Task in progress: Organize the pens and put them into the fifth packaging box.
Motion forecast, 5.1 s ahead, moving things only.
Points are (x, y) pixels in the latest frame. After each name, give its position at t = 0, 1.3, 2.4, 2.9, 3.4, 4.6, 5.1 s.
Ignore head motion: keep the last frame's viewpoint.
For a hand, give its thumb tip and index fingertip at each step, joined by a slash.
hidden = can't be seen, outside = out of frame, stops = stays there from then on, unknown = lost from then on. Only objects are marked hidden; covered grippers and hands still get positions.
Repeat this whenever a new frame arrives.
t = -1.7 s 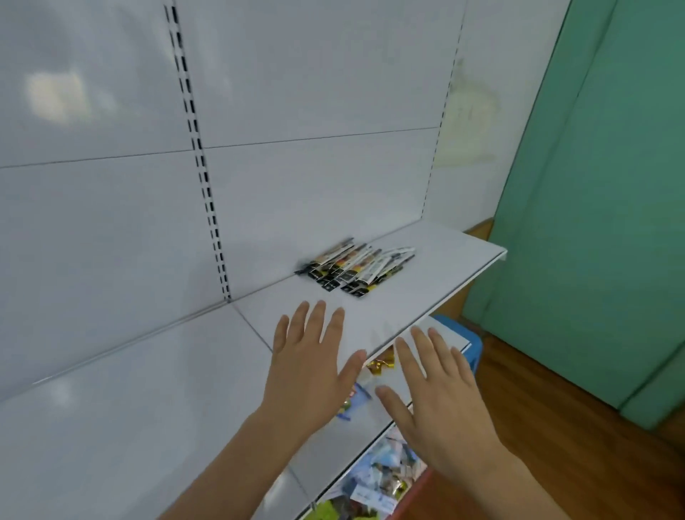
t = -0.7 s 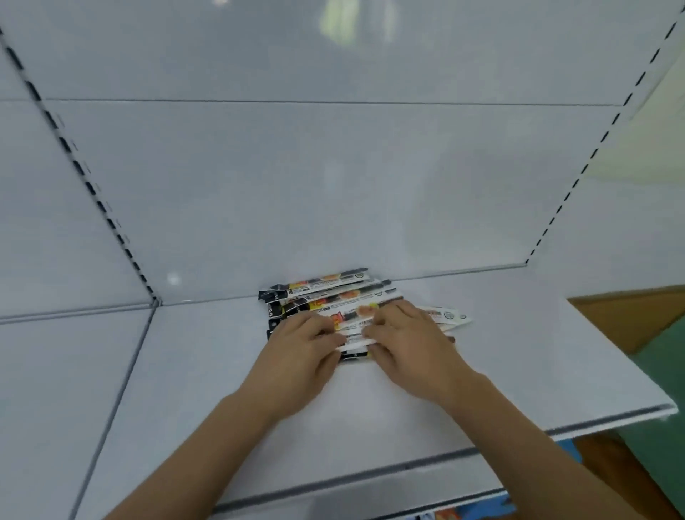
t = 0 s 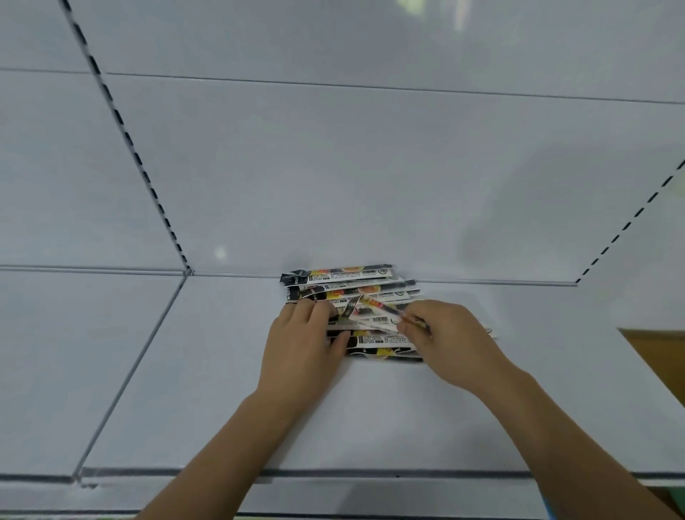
bunch of packaged pen refills: (340, 319) (296, 312) (301, 326) (315, 313) (282, 326) (321, 332) (313, 335)
bunch of packaged pen refills: hidden hidden hidden hidden (371, 303) (422, 329) (406, 317)
left hand: (341, 337)/(331, 322) (302, 301)/(315, 308) (304, 309)/(323, 318) (326, 299)/(339, 316) (295, 315)/(309, 314) (335, 324)/(349, 326) (328, 324)/(342, 325)
right hand: (400, 323)/(415, 341) (394, 348)/(392, 351) (397, 313)/(394, 324) (356, 332)/(361, 349) (391, 305)/(389, 311) (431, 348)/(437, 342) (406, 325)/(420, 340)

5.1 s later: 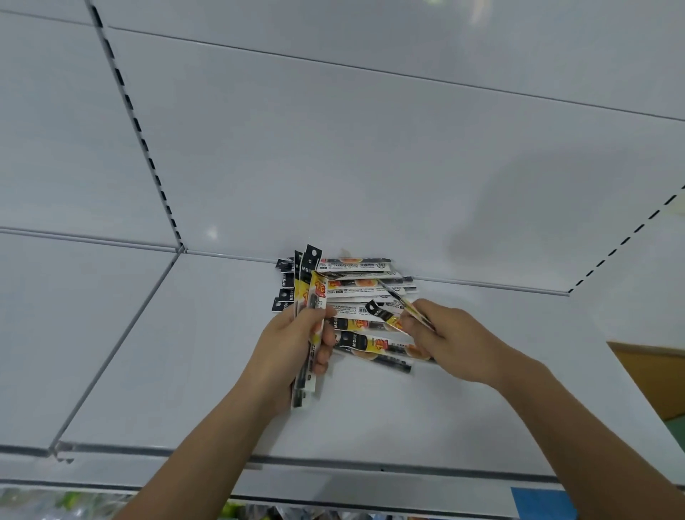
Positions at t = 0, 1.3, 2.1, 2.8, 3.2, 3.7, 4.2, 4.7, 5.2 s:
bunch of packaged pen refills: (307, 324) (283, 319) (241, 303) (129, 287) outside hidden outside outside outside
bunch of packaged pen refills: (401, 313) (368, 292) (324, 316) (224, 286) outside outside outside outside outside
left hand: (323, 315)/(337, 317) (296, 310)/(313, 313) (262, 321)/(258, 333) (150, 313)/(168, 340) outside outside outside outside outside
right hand: (401, 322)/(413, 337) (350, 290)/(336, 311) (285, 325)/(287, 325) (185, 311)/(191, 330) outside outside outside outside outside

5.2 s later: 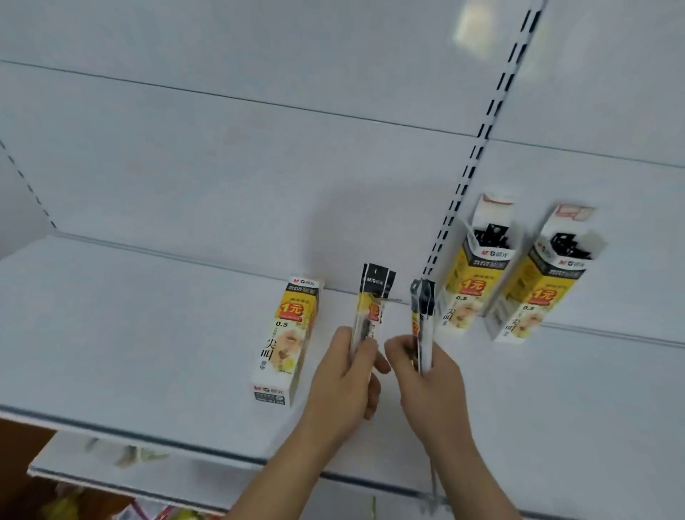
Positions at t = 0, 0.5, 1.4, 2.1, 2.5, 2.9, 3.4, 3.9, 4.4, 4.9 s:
bunch of packaged pen refills: (370, 311) (386, 327) (383, 380) stops
bunch of packaged pen refills: (423, 324) (434, 327) (426, 349) (432, 345) (442, 326) (465, 283) (496, 159) (419, 200) (387, 236) (387, 236)
yellow and white refill box: (288, 340) (288, 340) (317, 319) (372, 300) (369, 283) (377, 283) (376, 278) (377, 280) (376, 274) (383, 273)
left hand: (368, 342)/(371, 358) (380, 350)/(371, 366) (331, 308)/(303, 281) (380, 306)/(358, 247) (383, 265)/(361, 252) (397, 259)/(368, 220) (397, 266)/(371, 220) (403, 268)/(384, 226) (398, 258)/(379, 219) (394, 266)/(377, 225)
right hand: (392, 343)/(389, 359) (416, 340)/(411, 363) (423, 367)/(443, 367) (428, 363)/(444, 374) (434, 342)/(444, 354) (468, 282)/(450, 292) (467, 176)/(467, 175) (406, 205)/(400, 223) (400, 216)/(395, 210) (421, 218)/(416, 206)

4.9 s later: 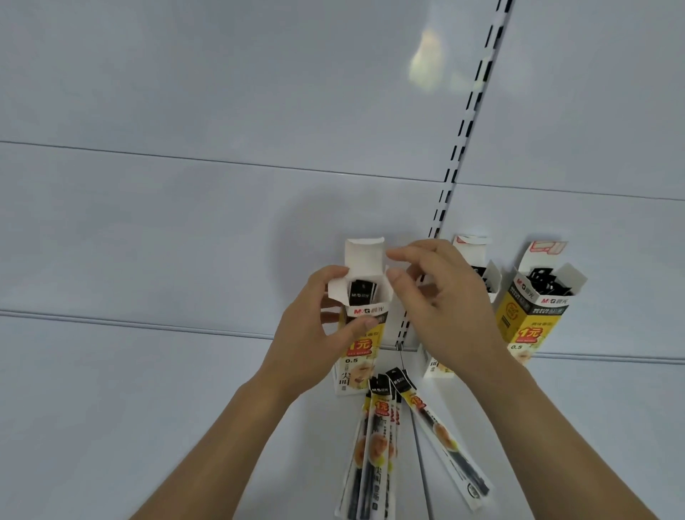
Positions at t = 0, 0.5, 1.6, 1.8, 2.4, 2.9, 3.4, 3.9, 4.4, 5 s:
bunch of packaged pen refills: (372, 448) (372, 448) (372, 448) (372, 448) (372, 448) (373, 451) (415, 389) (396, 207) (360, 253) (360, 289)
pair of packaged pen refills: (441, 436) (438, 431) (465, 242) (407, 212) (364, 290) hidden hidden hidden hidden hidden
left hand: (372, 322)/(350, 277) (369, 322)/(346, 274) (368, 322)/(348, 273) (368, 322)/(349, 272) (369, 320)/(349, 270) (368, 320)/(346, 273) (366, 319)/(347, 270) (358, 323)/(339, 272) stops
right hand: (396, 271)/(389, 257) (417, 423)/(433, 410) (445, 242)/(447, 244) (391, 209)/(393, 218) (376, 253)/(373, 235) (371, 403)/(413, 423) (416, 374)/(419, 390) (398, 205)/(398, 224) (356, 249)/(361, 273) (403, 298)/(393, 296)

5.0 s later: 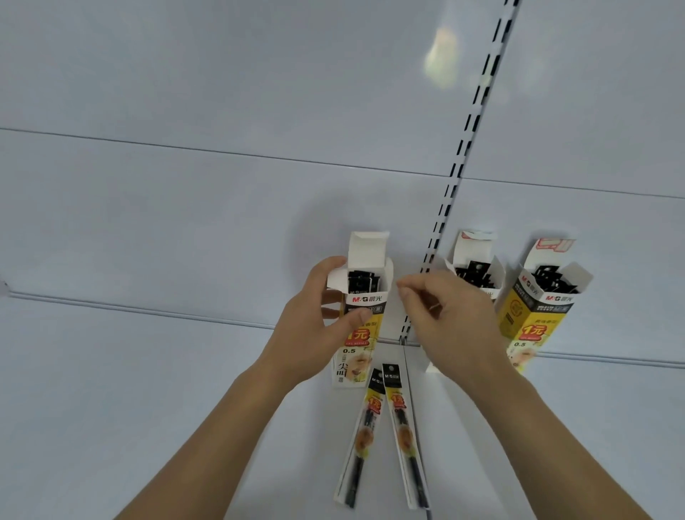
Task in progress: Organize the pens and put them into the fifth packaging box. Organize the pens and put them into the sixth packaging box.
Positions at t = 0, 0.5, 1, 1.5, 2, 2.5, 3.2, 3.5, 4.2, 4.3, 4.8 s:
small bundle of packaged pen refills: (383, 436) (406, 437) (366, 434) (431, 337) (376, 233) (374, 258) (377, 273) hidden hidden hidden hidden
yellow and white refill box: (359, 327) (359, 329) (358, 329) (357, 329) (357, 333) (358, 332) (372, 316) (380, 315) (380, 315) (380, 315) hidden
left hand: (364, 312)/(349, 264) (366, 315)/(348, 264) (366, 314)/(349, 262) (364, 313)/(351, 263) (368, 315)/(350, 262) (366, 312)/(351, 262) (377, 305)/(365, 251) (376, 312)/(353, 244) (521, 410)/(489, 337) (604, 449)/(560, 366) outside
right hand: (406, 292)/(396, 289) (396, 418)/(411, 419) (366, 409)/(381, 415) (423, 319)/(425, 322) (371, 229)/(370, 236) (364, 268)/(366, 262) (396, 286)/(415, 248) (415, 313)/(437, 269) (553, 453)/(578, 395) (629, 500)/(645, 432) outside

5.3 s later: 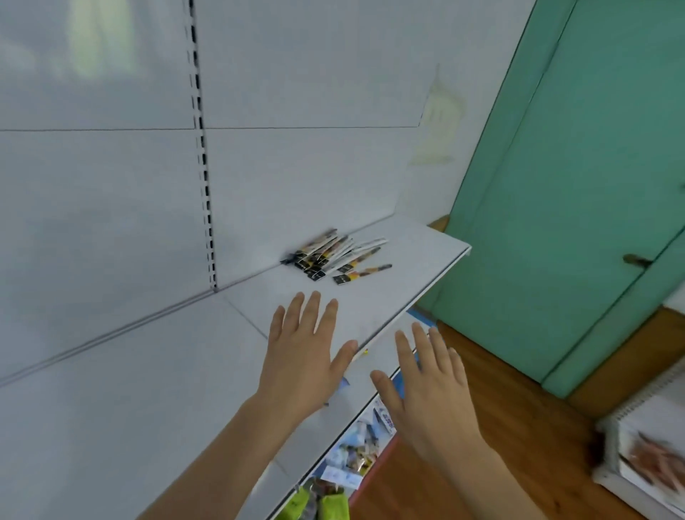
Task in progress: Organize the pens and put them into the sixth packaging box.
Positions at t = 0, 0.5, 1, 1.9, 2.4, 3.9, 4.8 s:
bunch of packaged pen refills: hidden hidden hidden (357, 266) (338, 252) (332, 244) (315, 274)
left hand: (352, 343)/(333, 299) (380, 292)/(357, 271) (360, 282)/(338, 272) (349, 251)/(351, 264) (347, 251)/(354, 261) (329, 240)/(330, 236) (314, 266)/(316, 266)
right hand: (376, 371)/(399, 329) (403, 301)/(409, 278) (374, 277)/(364, 275) (369, 261)/(359, 260) (364, 264)/(354, 267) (348, 236)/(345, 238) (329, 240)/(330, 247)

